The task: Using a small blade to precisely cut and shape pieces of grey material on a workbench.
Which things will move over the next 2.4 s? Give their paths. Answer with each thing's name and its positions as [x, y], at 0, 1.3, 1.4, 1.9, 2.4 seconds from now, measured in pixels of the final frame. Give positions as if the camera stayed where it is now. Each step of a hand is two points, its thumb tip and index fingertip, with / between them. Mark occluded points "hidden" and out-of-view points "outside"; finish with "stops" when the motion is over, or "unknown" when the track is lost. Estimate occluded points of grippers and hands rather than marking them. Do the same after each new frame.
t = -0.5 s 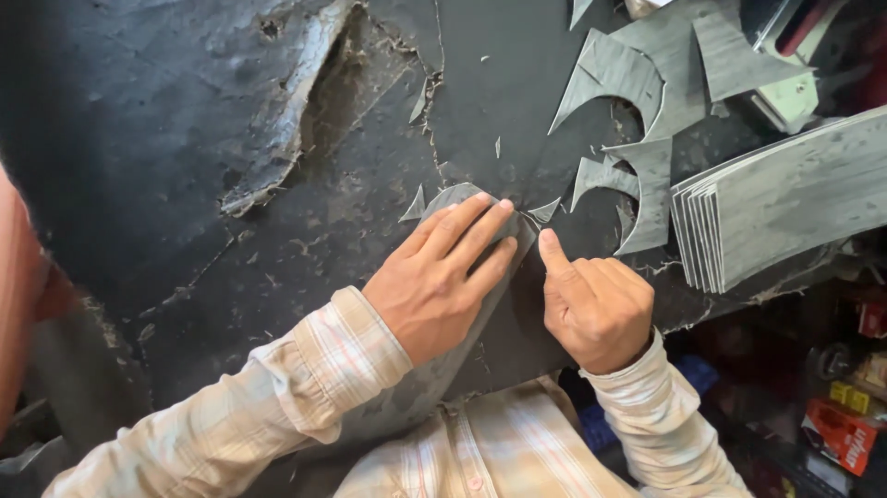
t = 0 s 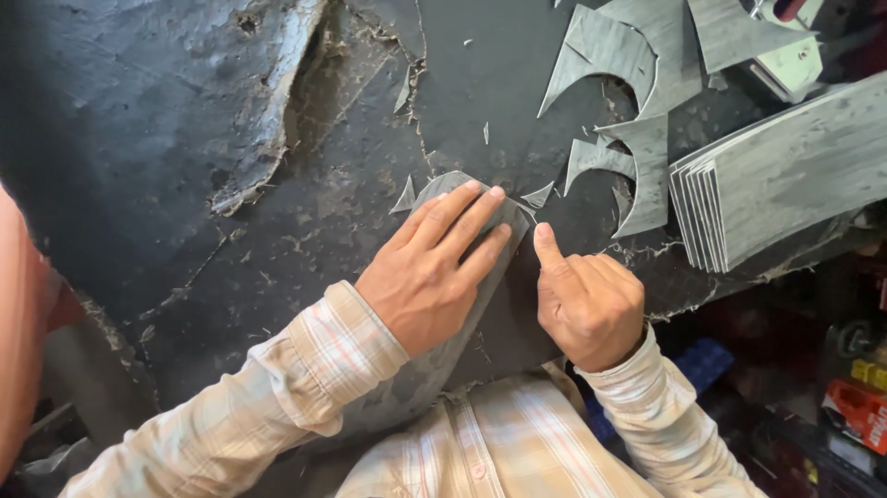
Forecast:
long grey strip with shaped end: [427, 360] [434, 373] [431, 377] [451, 395] [443, 384]
small blade with yellow handle: [534, 220] [526, 251] [528, 249] [632, 227] [632, 227]
left hand: [472, 275]/[498, 226] [471, 275]/[512, 231] [473, 276]/[514, 232] [517, 281]/[506, 187] [505, 287]/[510, 272]
right hand: [555, 260]/[539, 222] [533, 298]/[548, 262] [534, 301]/[550, 266] [584, 302]/[614, 285] [520, 296]/[570, 267]

